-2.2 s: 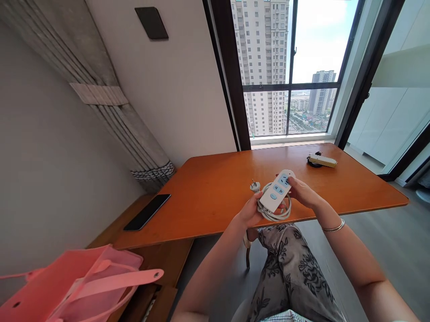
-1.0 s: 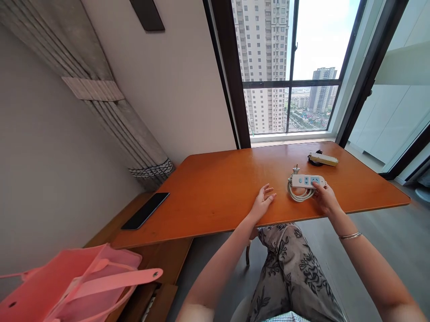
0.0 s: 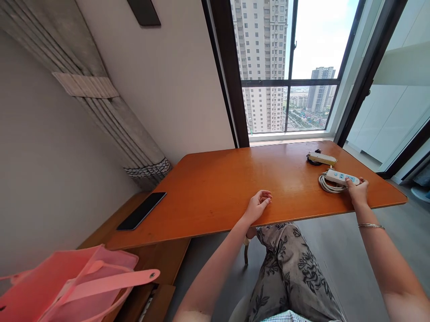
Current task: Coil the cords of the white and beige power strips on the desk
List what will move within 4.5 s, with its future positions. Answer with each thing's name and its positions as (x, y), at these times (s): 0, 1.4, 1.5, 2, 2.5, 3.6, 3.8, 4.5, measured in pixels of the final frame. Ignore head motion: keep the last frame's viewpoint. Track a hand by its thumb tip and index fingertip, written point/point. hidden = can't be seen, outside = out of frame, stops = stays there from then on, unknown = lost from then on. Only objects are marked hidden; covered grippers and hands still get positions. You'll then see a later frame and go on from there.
right hand: (345, 178)/(357, 178) (277, 199)/(280, 188) stops

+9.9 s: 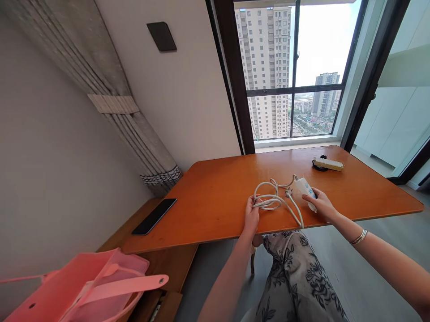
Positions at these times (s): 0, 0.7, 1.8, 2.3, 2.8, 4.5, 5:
white power strip with white cord: (306, 192) (352, 183) (364, 185) stops
left hand: (258, 197)/(260, 196) (221, 193)/(223, 192) (207, 186)/(201, 181) (194, 153)/(184, 158) (164, 133)/(166, 139) (217, 197)/(211, 189) unknown
right hand: (303, 193)/(303, 192) (346, 180)/(348, 182) (365, 187)/(369, 179) stops

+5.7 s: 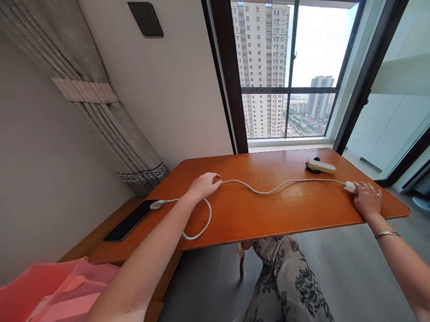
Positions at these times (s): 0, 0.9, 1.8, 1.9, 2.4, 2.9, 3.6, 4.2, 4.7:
white power strip with white cord: (352, 188) (354, 188) (361, 189) stops
beige power strip with black cord: (322, 166) (322, 166) (322, 167) (322, 167) (318, 167) (313, 169) (280, 172) (308, 168) (319, 172)
left hand: (220, 181)/(219, 178) (208, 195)/(211, 191) (258, 203)/(262, 197) (258, 203)/(262, 201) (258, 202)/(260, 202) (257, 201)/(259, 203) (263, 204)/(256, 184) (267, 193)/(270, 190) (273, 177)/(274, 180)
right hand: (358, 192)/(355, 184) (355, 188)/(359, 184) (315, 171)/(317, 164) (316, 170)/(319, 163) (316, 172)/(320, 164) (310, 174)/(315, 169) (273, 181)/(278, 170) (300, 174)/(294, 163) (313, 180)/(307, 168)

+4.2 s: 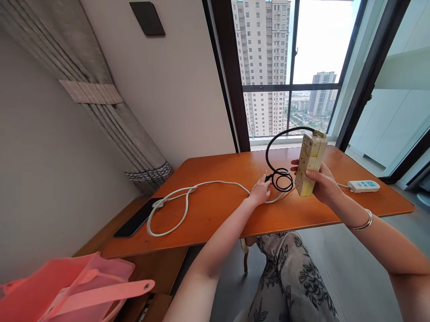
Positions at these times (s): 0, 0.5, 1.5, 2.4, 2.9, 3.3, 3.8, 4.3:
beige power strip with black cord: (310, 165) (321, 169) (370, 191) (371, 198) (378, 196) stops
left hand: (269, 190)/(273, 187) (275, 174)/(276, 177) (221, 183)/(218, 185) (205, 187)/(205, 187) (220, 182)/(219, 180) (258, 201)/(263, 194) stops
right hand: (302, 170)/(297, 160) (316, 176)/(309, 164) (372, 200)/(373, 188) (382, 198)/(370, 186) (358, 189)/(354, 180) (290, 199)/(285, 187) (287, 198)/(285, 195) (288, 199)/(286, 196)

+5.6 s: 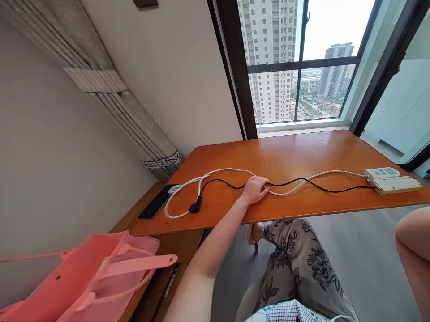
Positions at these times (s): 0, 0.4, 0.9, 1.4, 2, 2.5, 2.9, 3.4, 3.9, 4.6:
white power strip with white cord: (382, 174) (382, 174) (382, 174) (382, 174) (382, 174) (374, 176) (354, 176) (332, 175) (313, 178) (288, 178)
beige power strip with black cord: (397, 184) (397, 184) (397, 184) (397, 184) (396, 184) (389, 187) (352, 188) (347, 187) (325, 186) (290, 190)
left hand: (269, 188)/(270, 183) (268, 189)/(270, 184) (268, 188)/(270, 183) (268, 188)/(270, 183) (268, 188)/(270, 182) (262, 176)/(266, 170) (257, 174)/(255, 172) (260, 159)/(257, 168) (311, 181)/(301, 162) (271, 170)/(275, 170)

